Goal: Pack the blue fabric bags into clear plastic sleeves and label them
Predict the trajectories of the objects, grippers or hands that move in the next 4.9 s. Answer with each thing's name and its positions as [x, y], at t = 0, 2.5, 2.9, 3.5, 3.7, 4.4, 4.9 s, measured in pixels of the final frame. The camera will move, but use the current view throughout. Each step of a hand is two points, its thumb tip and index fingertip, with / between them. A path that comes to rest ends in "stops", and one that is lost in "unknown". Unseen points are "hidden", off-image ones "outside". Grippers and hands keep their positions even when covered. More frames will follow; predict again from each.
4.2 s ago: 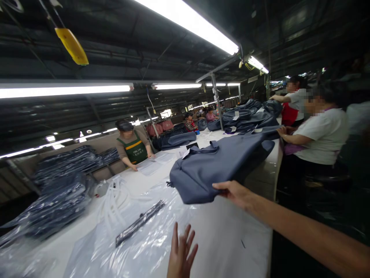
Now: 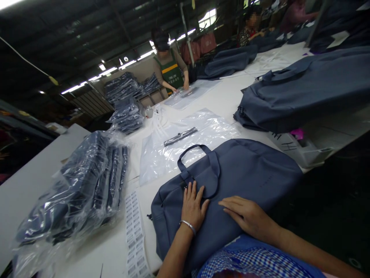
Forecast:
blue fabric duffel bag: [223, 193] [198, 189] [203, 187] [210, 190] [212, 181] stops
left hand: [207, 200]/[204, 186] [209, 211]/[206, 195] [216, 216]/[208, 198] [204, 184]/[203, 171] [207, 188]/[207, 176] [185, 156]/[185, 155] [187, 153]/[186, 155]
right hand: [228, 212]/[220, 209] [201, 183]/[196, 182] unknown

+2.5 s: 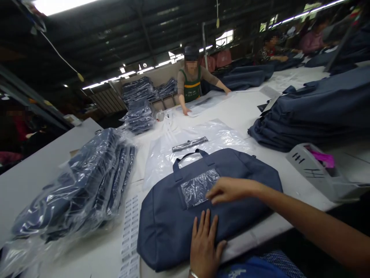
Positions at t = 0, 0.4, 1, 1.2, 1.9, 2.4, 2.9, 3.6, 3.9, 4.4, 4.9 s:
blue fabric duffel bag: [205, 205] [209, 202] [217, 207] [220, 197] stops
left hand: [218, 234]/[216, 214] [225, 241]/[217, 217] [213, 200]/[214, 186] [216, 206]/[217, 192] [194, 166]/[193, 164] [195, 162]/[194, 164] [193, 159]/[193, 163] [191, 152]/[192, 155] [186, 147]/[188, 150] [184, 146]/[185, 147] [191, 158]/[192, 148]

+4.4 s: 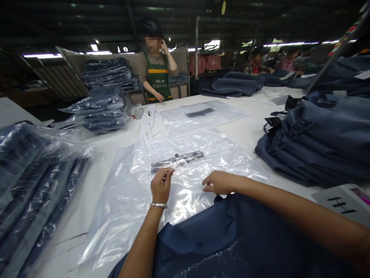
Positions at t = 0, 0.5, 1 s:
left hand: [172, 172]/[174, 172] [183, 189]/[185, 173] [119, 214]/[124, 206]
right hand: [202, 187]/[201, 184] [211, 165]/[201, 160] [248, 167]/[237, 162]

